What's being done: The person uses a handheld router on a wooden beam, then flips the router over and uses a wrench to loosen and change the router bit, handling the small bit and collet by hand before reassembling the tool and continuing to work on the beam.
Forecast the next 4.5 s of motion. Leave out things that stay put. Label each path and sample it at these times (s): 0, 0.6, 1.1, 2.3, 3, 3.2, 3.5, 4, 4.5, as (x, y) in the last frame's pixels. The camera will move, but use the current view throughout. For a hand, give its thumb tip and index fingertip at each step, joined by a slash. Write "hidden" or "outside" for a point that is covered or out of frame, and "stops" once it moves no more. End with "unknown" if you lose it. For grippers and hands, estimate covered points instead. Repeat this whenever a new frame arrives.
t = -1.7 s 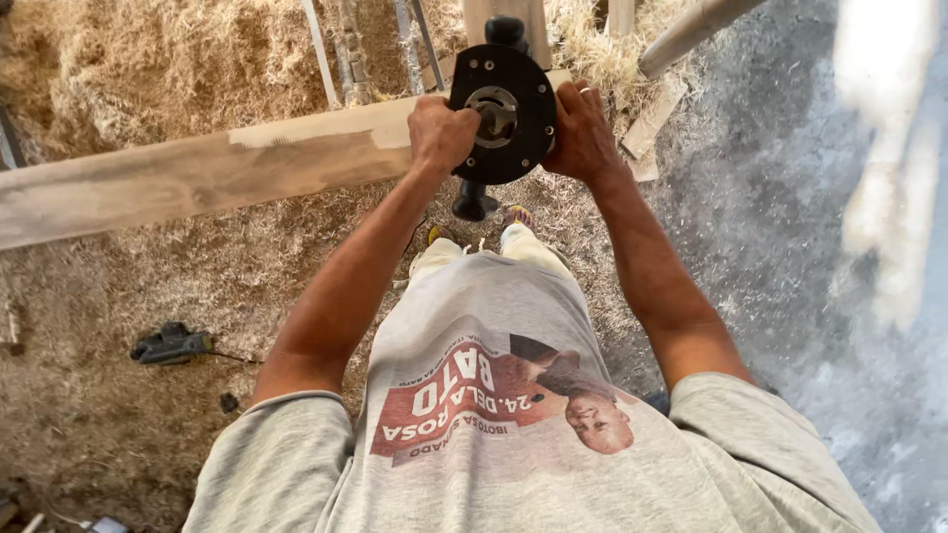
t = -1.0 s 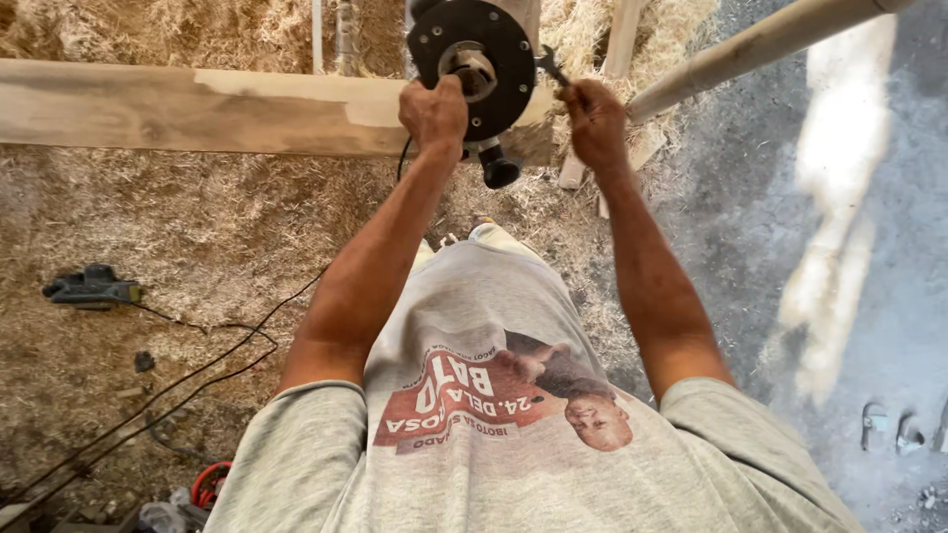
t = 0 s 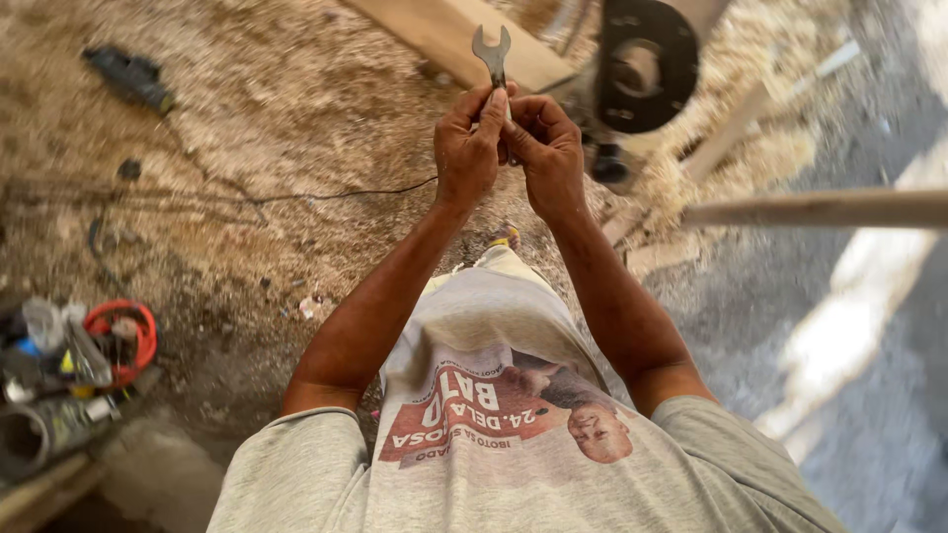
handheld plunge router: (634, 77) (634, 77) (634, 77) (634, 77) (634, 77) (634, 77) (652, 97) (630, 80) (634, 139)
open-end metal wrench: (496, 77) (26, 363) outside (242, 238) (457, 121) (499, 72) (517, 63) (487, 55) (487, 55)
left hand: (498, 97)/(512, 94) (96, 342)/(107, 332) outside/(2, 351) (265, 255)/(272, 249) (448, 142)/(457, 129) (487, 98)/(498, 96) (495, 87)/(504, 87) (558, 119)/(552, 106) (590, 102)/(604, 161)
right hand: (509, 117)/(507, 112) (128, 346)/(140, 340) (4, 358)/(18, 352) (271, 262)/(281, 250) (481, 174)/(492, 171) (514, 103)/(525, 100) (590, 49)/(621, 28) (600, 138)/(653, 58) (654, 185)/(705, 136)

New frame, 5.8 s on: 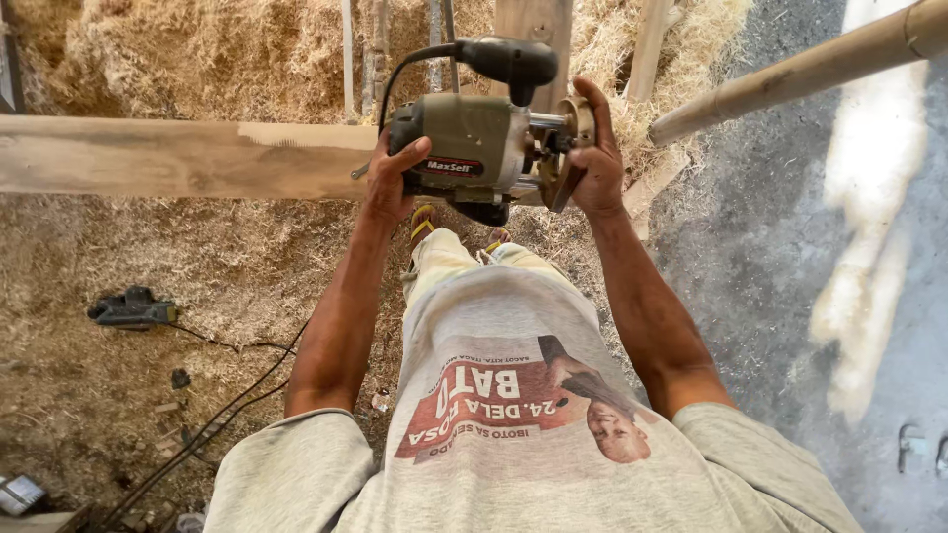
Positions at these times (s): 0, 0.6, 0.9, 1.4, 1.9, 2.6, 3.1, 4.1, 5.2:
handheld plunge router: (486, 145) (499, 131) (502, 141) (502, 149) (500, 152) (491, 130) (486, 132) (481, 157) (496, 160)
left hand: (424, 144)/(416, 114) (497, 166)/(456, 108) (518, 179)/(493, 109) (472, 168)/(452, 161) (439, 117)/(434, 136) (426, 79)/(426, 95) (422, 52)/(425, 90) (418, 82)/(422, 109) (434, 91)/(438, 115)
right hand: (578, 165)/(581, 77) (544, 123)/(535, 128) (541, 152)/(582, 108) (529, 137)/(548, 119) (542, 135)/(547, 116) (529, 85)/(530, 67) (530, 81)/(529, 68) (523, 94)/(524, 82) (537, 105)/(539, 92)

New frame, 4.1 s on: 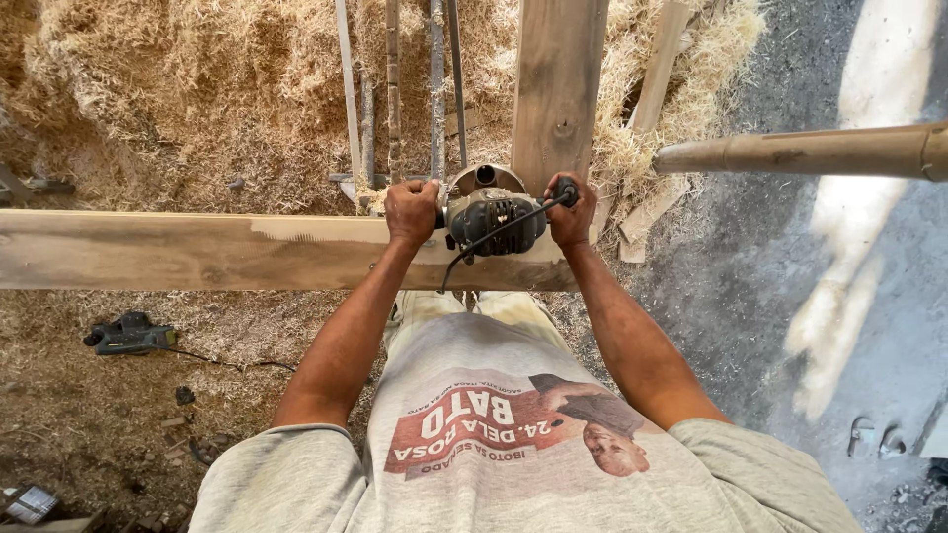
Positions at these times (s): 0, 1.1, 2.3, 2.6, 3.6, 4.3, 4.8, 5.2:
handheld plunge router: (493, 216) (510, 225) (508, 219) (509, 219) (502, 222) stops
left hand: (437, 172)/(440, 198) (455, 184)/(457, 204) (454, 185)/(456, 201) (455, 184)/(455, 202) (447, 186)/(445, 204) stops
right hand: (545, 190)/(547, 176) (560, 200)/(562, 186) (562, 197)/(563, 183) (559, 195)/(563, 184) (557, 204)/(560, 189) stops

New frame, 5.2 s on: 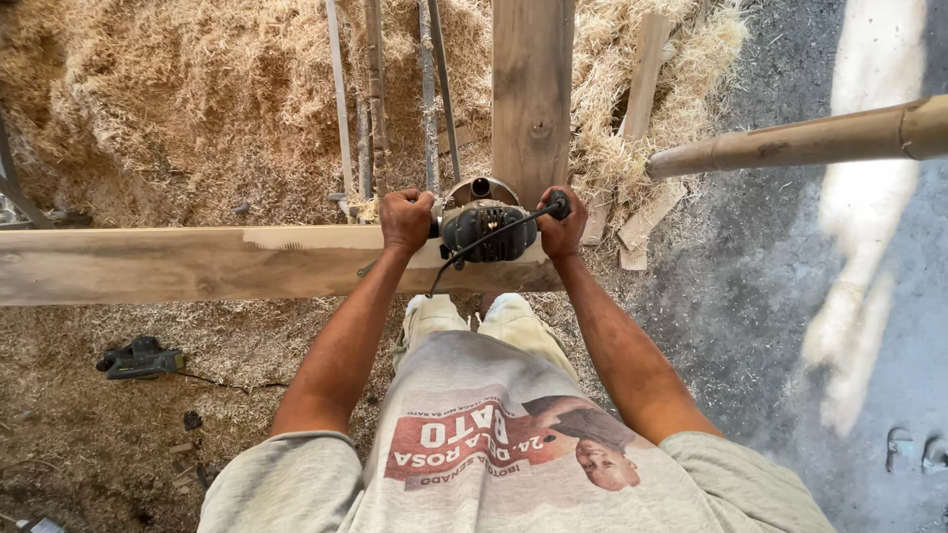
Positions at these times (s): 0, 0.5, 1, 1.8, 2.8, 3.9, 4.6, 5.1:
handheld plunge router: (486, 227) (487, 230) (507, 238) (503, 260) (500, 259) (503, 256) (514, 261) (513, 253)
left hand: (428, 189)/(427, 209) (428, 191)/(432, 209) (459, 203)/(452, 213) (448, 249)/(436, 243) (447, 258)/(438, 246) (453, 260)/(443, 248) (459, 258)/(450, 247) (457, 246)/(447, 236)
right hand: (539, 207)/(543, 192) (538, 208)/(542, 195) (565, 219)/(562, 206) (572, 241)/(573, 231) (572, 247)/(575, 239) (569, 239)/(572, 236) (582, 247)/(585, 238) (581, 238)/(581, 230)

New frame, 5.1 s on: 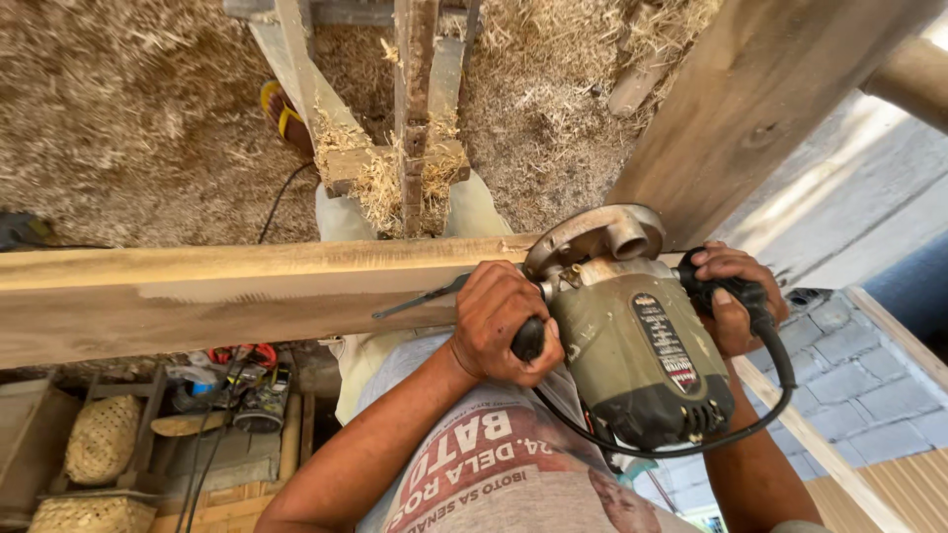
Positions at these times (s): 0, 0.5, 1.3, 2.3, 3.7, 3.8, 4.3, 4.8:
handheld plunge router: (628, 329) (627, 341) (552, 256) (584, 340) (602, 287) (601, 304) (622, 319) (645, 335)
left hand: (548, 319)/(539, 313) (543, 328)/(532, 319) (453, 244)/(456, 255) (493, 328)/(497, 331) (514, 307)/(492, 286) (548, 337)/(520, 293) (653, 371)/(636, 332) (656, 334)/(638, 311)
right hand: (721, 296)/(719, 271) (706, 312)/(733, 281) (658, 266)/(672, 261) (694, 315)/(679, 323) (728, 249)/(701, 266) (720, 251)/(702, 262) (736, 266)/(714, 256) (667, 286)/(672, 245)

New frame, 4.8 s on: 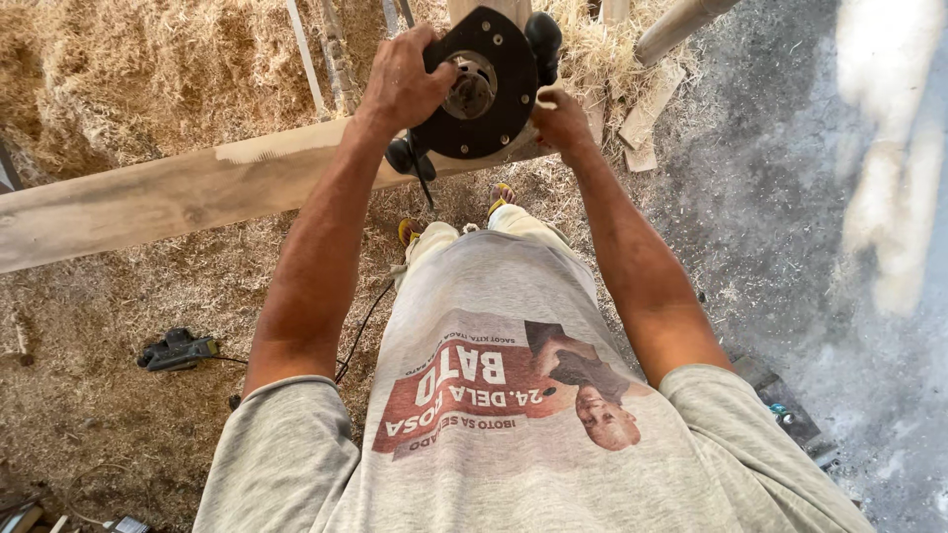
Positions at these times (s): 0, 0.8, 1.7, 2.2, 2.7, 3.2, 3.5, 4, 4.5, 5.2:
handheld plunge router: (474, 89) (444, 104) (455, 55) (444, 58) (447, 62) (455, 88) (463, 123) (464, 122) (457, 124) (449, 119)
open-end metal wrench: (340, 159) (340, 159) (340, 159) (340, 159) (340, 159) (340, 159) (340, 159) (361, 147) (369, 148) (458, 167)
left hand: (452, 58)/(443, 59) (412, 97)/(410, 99) (432, 47)/(421, 49) (419, 42)/(404, 49) (427, 54)/(409, 60) (442, 103)/(432, 85) (439, 138)/(439, 116) (347, 120)/(343, 120) (370, 152)/(369, 137) (415, 168)/(416, 168)
right hand: (517, 95)/(531, 91) (469, 34)/(462, 28) (502, 121)/(514, 125) (541, 201)/(551, 199) (425, 200)/(415, 165) (528, 145)/(521, 144) (544, 96)/(532, 96) (525, 94)/(526, 81) (488, 124)/(507, 105) (491, 174)/(480, 176)

